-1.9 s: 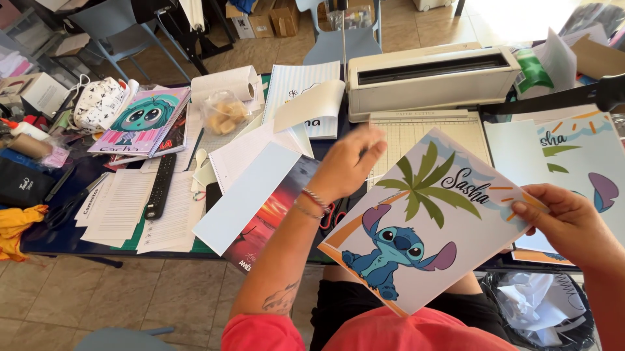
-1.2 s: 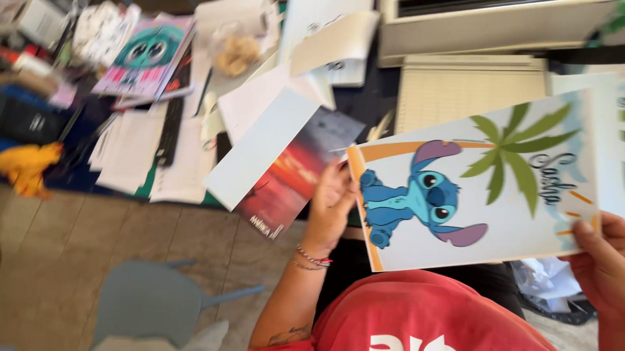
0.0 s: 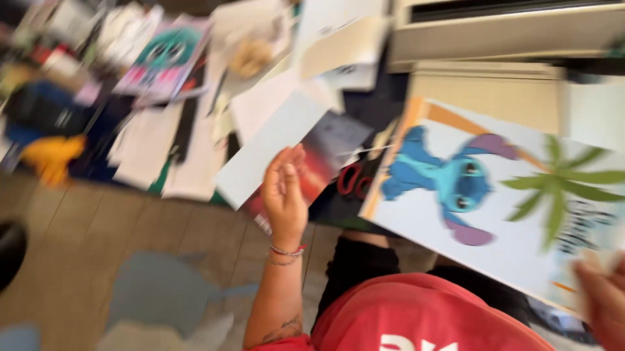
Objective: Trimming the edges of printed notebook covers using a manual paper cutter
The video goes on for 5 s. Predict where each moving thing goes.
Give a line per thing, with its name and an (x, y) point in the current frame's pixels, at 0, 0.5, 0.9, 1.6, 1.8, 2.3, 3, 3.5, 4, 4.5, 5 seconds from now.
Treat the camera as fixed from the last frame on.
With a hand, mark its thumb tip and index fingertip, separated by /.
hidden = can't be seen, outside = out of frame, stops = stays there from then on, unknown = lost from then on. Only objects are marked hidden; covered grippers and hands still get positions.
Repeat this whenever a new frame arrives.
Stitch 'Sasha' printed cover: (503, 200) (396, 169) (306, 143) (281, 162) (283, 162) (289, 163) (295, 161) (313, 160) (312, 160) (296, 159) (299, 159)
thin white paper strip: (369, 150) hidden hidden (389, 133) (415, 129) (494, 118) stops
left hand: (288, 168)/(288, 149) (266, 217)/(261, 192) (248, 219)/(230, 192) (252, 217)/(230, 195) (258, 218)/(235, 194) (264, 224)/(241, 199) (262, 239)/(243, 219) (269, 237)/(265, 224) stops

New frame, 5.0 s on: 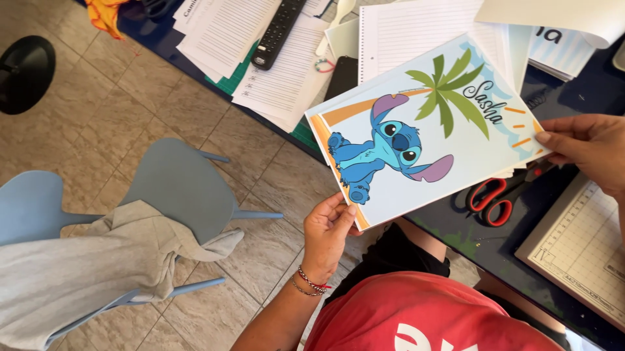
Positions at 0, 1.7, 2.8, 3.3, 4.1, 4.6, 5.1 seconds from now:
Stitch 'Sasha' printed cover: (425, 132) (423, 132) (408, 125) outside (539, 163) (546, 149) outside
thin white paper strip: outside outside outside outside outside (606, 155) (518, 119)
right hand: (537, 135)/(538, 124) (536, 135)/(532, 128) (531, 127)/(531, 117) outside outside outside outside

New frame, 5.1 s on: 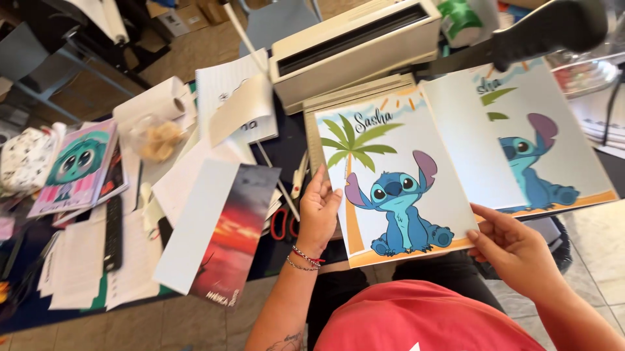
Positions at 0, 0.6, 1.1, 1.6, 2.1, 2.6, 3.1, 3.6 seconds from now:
Stitch 'Sasha' printed cover: (395, 177) (400, 171) (395, 162) (395, 164) (393, 163) (387, 161) stops
left hand: (340, 191)/(324, 165) (451, 151)/(426, 104) (446, 148)/(418, 94) (444, 149)/(417, 94) (444, 149)/(418, 93) (441, 154)/(415, 96) stops
right hand: (472, 235)/(468, 208) (459, 221)/(461, 193) (450, 233)/(456, 192) (449, 233)/(454, 192) (449, 232)/(453, 192) (457, 230)/(460, 197) (454, 227)/(460, 204) (455, 227)/(459, 204)

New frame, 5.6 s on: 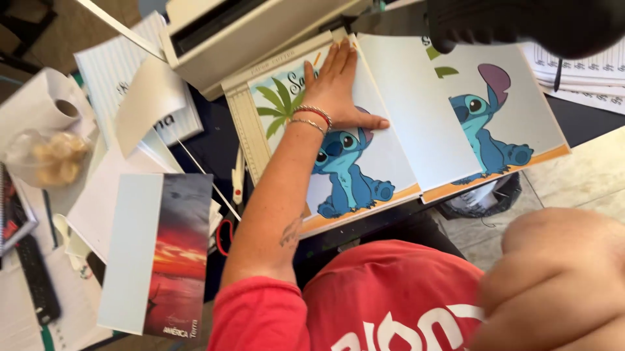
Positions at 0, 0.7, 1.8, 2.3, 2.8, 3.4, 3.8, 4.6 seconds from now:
paper cutter blade arm with black handle: (459, 21) (468, 7) (436, 168) (423, 150) (420, 149) (422, 151) (421, 152) (427, 160)
left hand: (389, 126)/(355, 46) (393, 125)/(357, 44) (392, 131)/(359, 43) (398, 131)/(363, 43) (398, 130)/(363, 42) (409, 172)/(377, 78) stops

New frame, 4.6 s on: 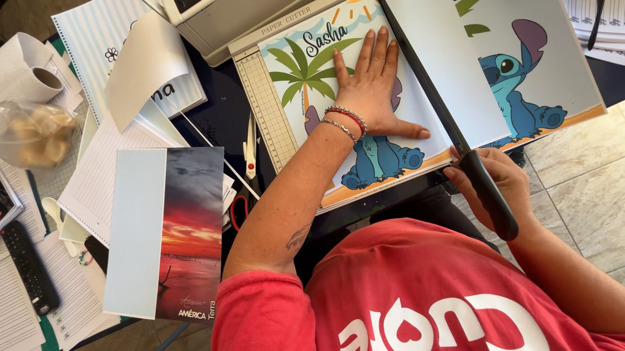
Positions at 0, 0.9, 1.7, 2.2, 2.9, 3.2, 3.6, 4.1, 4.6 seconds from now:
Stitch 'Sasha' printed cover: (353, 102) (353, 102) (356, 101) (351, 111) (358, 114) (356, 111) (334, 165) (233, 192) (340, 145)
paper cutter blade arm with black handle: (449, 127) (449, 127) (447, 118) (439, 123) hidden (613, 20) (497, 271) stops
left hand: (431, 138)/(393, 41) (428, 141)/(393, 41) (429, 142)/(393, 39) (428, 142)/(392, 40) (430, 145)/(391, 53) (369, 211)/(376, 164) (307, 252)/(319, 224) (240, 312)/(225, 302) (241, 336)/(249, 325)
right hand: (449, 174)/(453, 151) (447, 170)/(450, 152) (467, 197)/(477, 144) (460, 197)/(464, 156) (594, 29)/outside (519, 71)/outside (417, 10)/outside unknown

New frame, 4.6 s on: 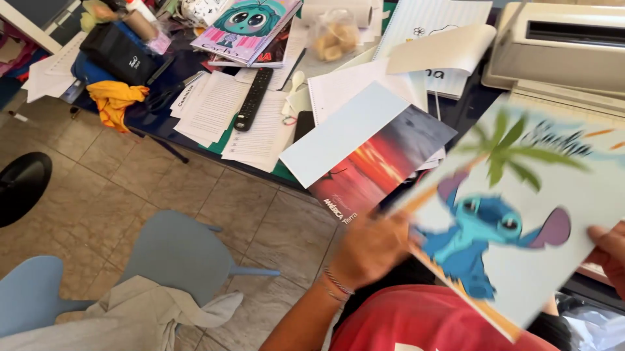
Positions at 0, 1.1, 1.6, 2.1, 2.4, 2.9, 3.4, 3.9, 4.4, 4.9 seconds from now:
Stitch 'Sasha' printed cover: (513, 210) outside outside outside outside outside outside outside (615, 245) (619, 281)
sunset notebook cover with pale blue panel: (366, 151) (391, 128) (361, 130) (449, 109) (519, 134) (576, 188) (563, 152) stops
left hand: (403, 239)/(415, 238) (364, 198)/(359, 187) (339, 200)/(332, 189) (397, 180)/(393, 166) (434, 177)/(436, 167) (474, 186)/(464, 161) (485, 195)/(493, 175) (487, 204)/(493, 194) (471, 212)/(482, 199) (453, 233)/(446, 197)
right hand: (590, 223)/(590, 234) outside outside outside outside outside outside outside outside outside

